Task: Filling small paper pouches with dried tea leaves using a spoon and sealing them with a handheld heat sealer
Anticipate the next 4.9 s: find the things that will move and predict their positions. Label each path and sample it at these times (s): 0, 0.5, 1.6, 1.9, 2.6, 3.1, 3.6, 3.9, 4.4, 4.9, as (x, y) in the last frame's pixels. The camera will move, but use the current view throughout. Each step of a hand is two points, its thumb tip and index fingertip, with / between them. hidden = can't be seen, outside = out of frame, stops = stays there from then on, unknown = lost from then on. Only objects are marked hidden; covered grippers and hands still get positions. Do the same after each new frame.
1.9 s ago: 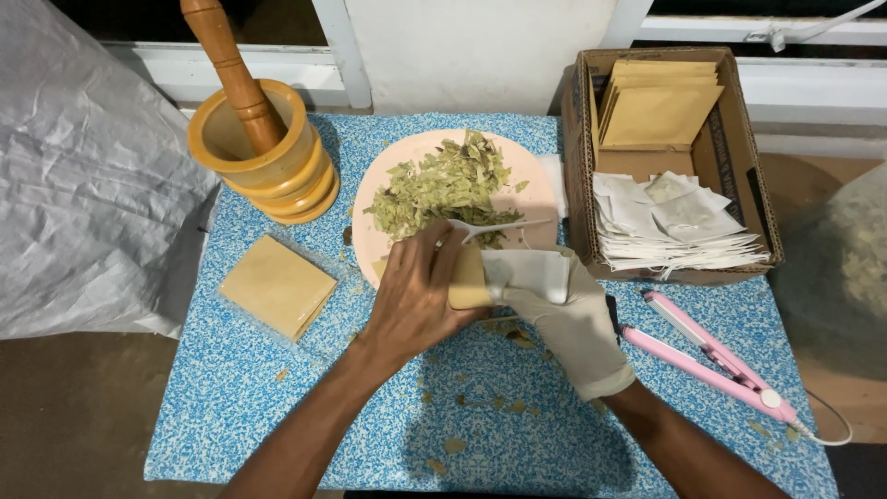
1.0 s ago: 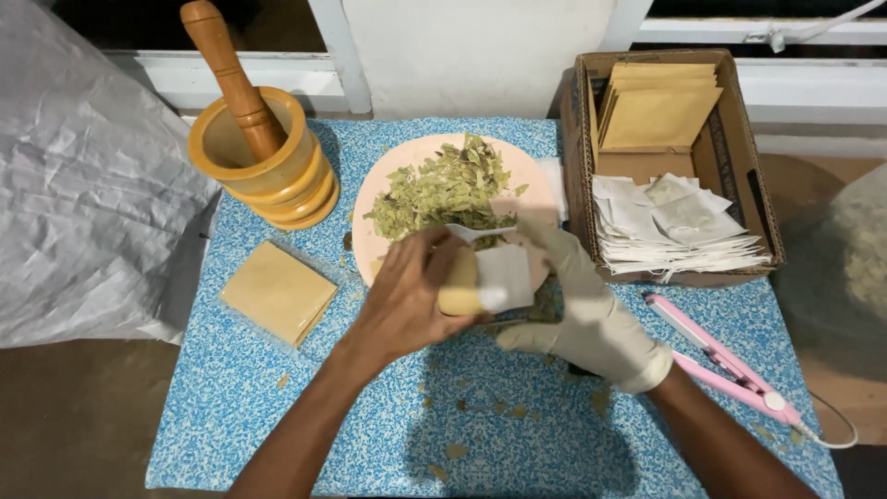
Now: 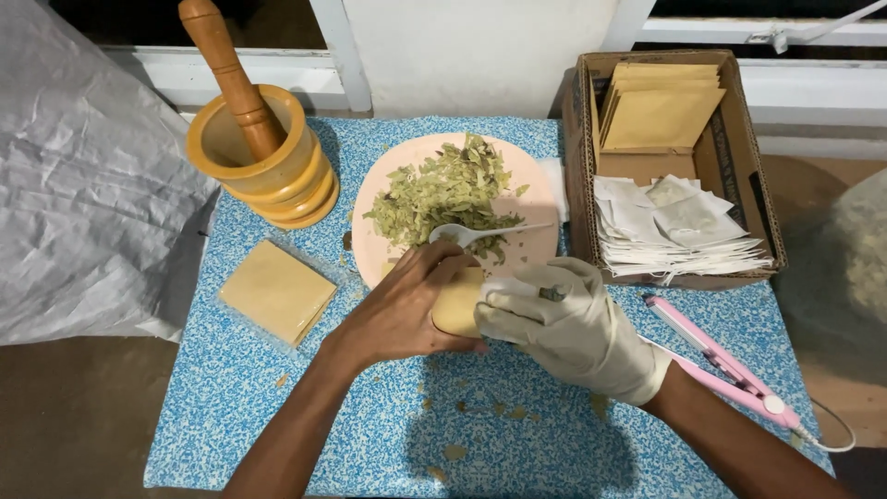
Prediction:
brown kraft paper pouch: (457, 302) (462, 310) (471, 327) (474, 337) (476, 335) (476, 328) (477, 328) (462, 310) stops
left hand: (482, 357)/(474, 271) (486, 365)/(488, 284) (484, 377)/(495, 294) (487, 391)/(505, 299) (494, 383)/(511, 298) (492, 377)/(510, 307) (494, 371)/(512, 304) (492, 353)/(494, 276) stops
right hand: (492, 339)/(483, 321) (501, 329)/(489, 323) (501, 360)/(498, 341) (511, 363)/(511, 357) (521, 320)/(510, 316) (525, 339)/(509, 340) (520, 330)/(475, 332) (543, 323)/(489, 319) (500, 304)/(502, 295) (506, 315)/(516, 334)

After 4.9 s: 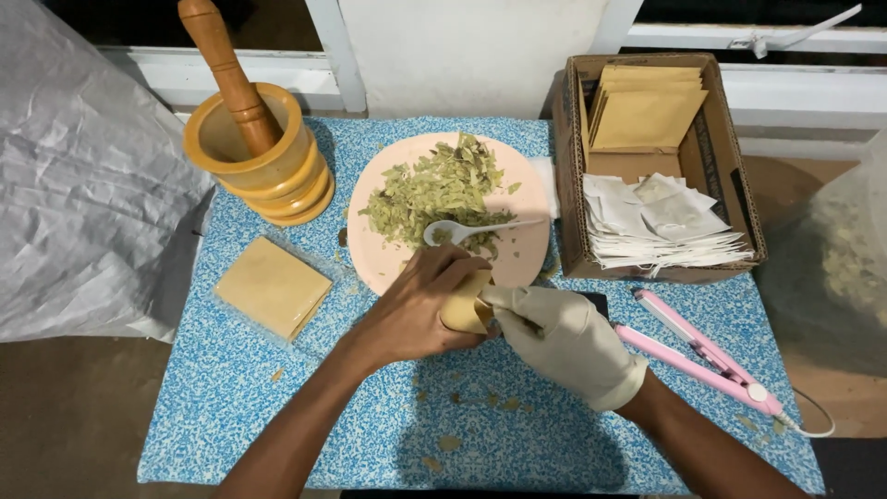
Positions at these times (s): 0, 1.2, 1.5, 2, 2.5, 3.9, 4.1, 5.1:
right hand: (502, 309)/(512, 327) (523, 295)/(507, 290) (508, 301)/(492, 292) (495, 331)/(488, 335) (509, 328)/(487, 314) (499, 339)/(482, 324) (501, 341)/(480, 328) (509, 276)/(501, 294)

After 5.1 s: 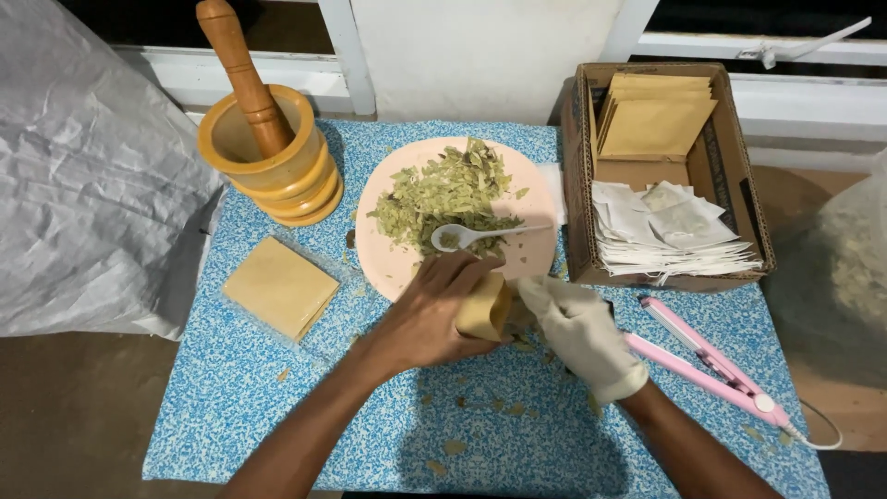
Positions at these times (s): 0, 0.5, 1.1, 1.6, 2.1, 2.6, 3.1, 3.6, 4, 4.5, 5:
brown kraft paper pouch: (481, 308) (483, 285) (497, 295) (502, 302) (501, 316) stops
left hand: (499, 342)/(500, 268) (507, 341)/(481, 224) (497, 289)/(486, 268) (501, 285)/(490, 286) (500, 280)/(489, 292) (499, 280)/(480, 303) (486, 278)/(471, 304) (486, 283)/(477, 297) (500, 298)/(486, 304) (490, 277)/(483, 297) (489, 277)/(478, 300)
right hand: (517, 281)/(509, 298) (479, 308)/(493, 277) (486, 317)/(495, 280) (502, 314)/(498, 285) (497, 306)/(502, 290) (493, 298)/(498, 283) (496, 298)/(498, 286) (495, 299)/(497, 285) (491, 298)/(493, 283) (497, 295)/(496, 283) (502, 290)/(499, 281)

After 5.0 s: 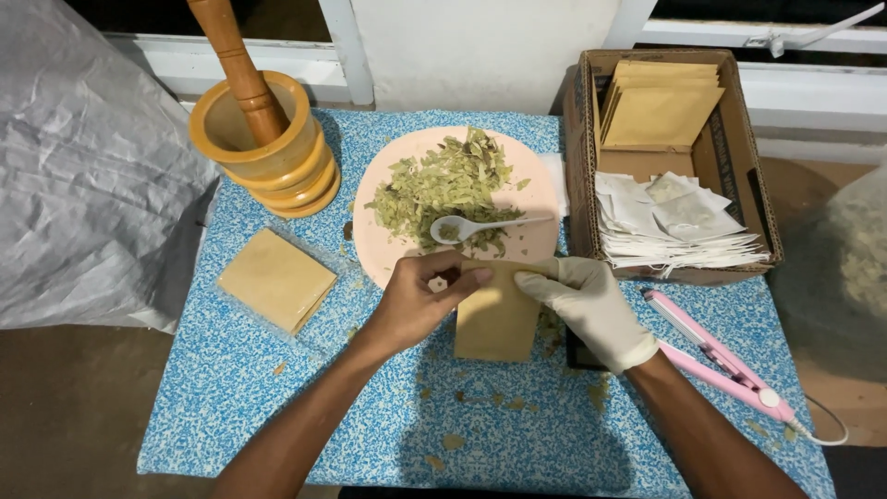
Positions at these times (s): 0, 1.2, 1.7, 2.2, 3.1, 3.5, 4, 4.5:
brown kraft paper pouch: (500, 309) (500, 287) (504, 274) (506, 270) (506, 284) (499, 288) (501, 296) (491, 282)
left hand: (489, 268)/(477, 292) (498, 271)/(483, 286) (498, 273)/(483, 287) (503, 294)/(492, 286) (495, 267)/(484, 289) (477, 264)/(472, 279) (470, 256)/(471, 278) (457, 242)/(466, 267)
right hand: (502, 281)/(499, 273) (496, 293)/(500, 274) (500, 296)/(506, 273) (506, 300)/(511, 275) (498, 306)/(505, 287) (505, 305)/(508, 286) (498, 290)/(501, 280) (514, 308)/(516, 301)

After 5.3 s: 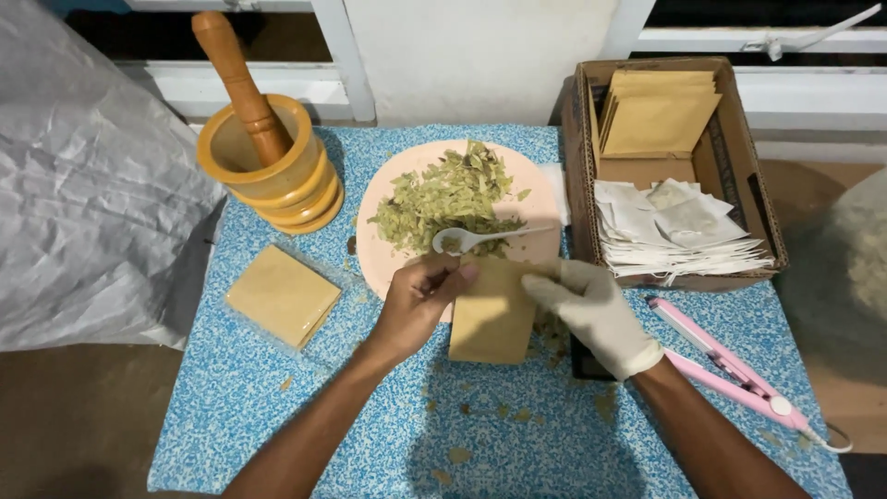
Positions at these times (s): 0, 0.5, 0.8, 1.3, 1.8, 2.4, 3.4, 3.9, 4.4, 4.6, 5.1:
brown kraft paper pouch: (493, 309) (498, 315) (493, 309) (499, 301) (500, 294) (499, 303) (503, 321) (501, 316) (503, 302) (507, 299) (510, 299)
left hand: (468, 272)/(465, 295) (470, 275)/(470, 297) (465, 269)/(467, 290) (473, 281)/(473, 297) (483, 280)/(482, 300) (483, 279)/(480, 290) (500, 291)/(491, 308) (478, 277)/(478, 295) (491, 285)/(486, 302) (494, 290)/(489, 305) (490, 299)/(496, 284)
right hand: (518, 288)/(517, 292) (526, 272)/(519, 280) (509, 289)/(508, 285) (510, 289)/(511, 282) (503, 298)/(506, 278) (503, 306)/(509, 291) (504, 298)/(507, 282) (508, 294)/(508, 282) (519, 274)/(512, 272) (532, 285)/(524, 274) (664, 374)/(697, 303)

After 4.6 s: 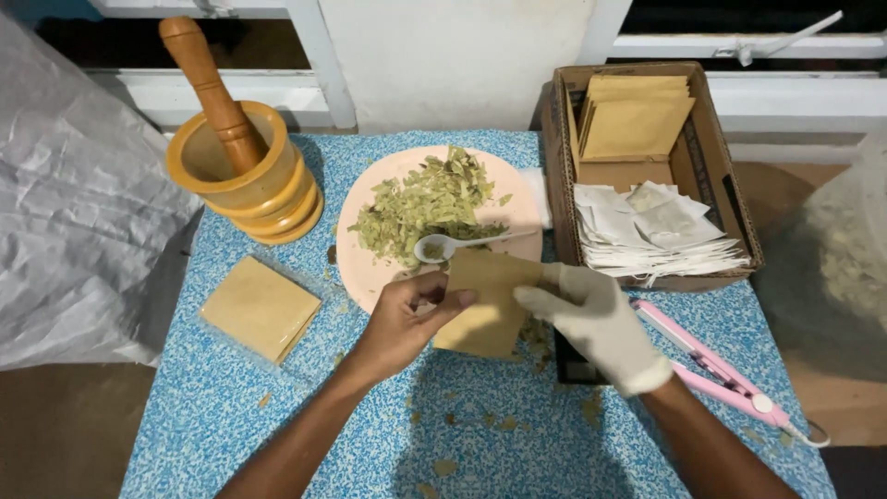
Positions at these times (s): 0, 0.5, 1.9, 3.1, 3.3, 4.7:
brown kraft paper pouch: (486, 302) (490, 301) (503, 325) (496, 340) stops
pink handheld heat sealer: (705, 366) (699, 362) (644, 345) (570, 327) stops
left hand: (473, 293)/(469, 308) (470, 303)/(476, 287) (485, 325)/(484, 314) (489, 337)/(497, 316) stops
right hand: (511, 287)/(503, 276) (645, 372)/(676, 300) (597, 373)/(618, 292) (522, 339)/(559, 313) (525, 334)/(527, 296) (526, 336)/(567, 321)

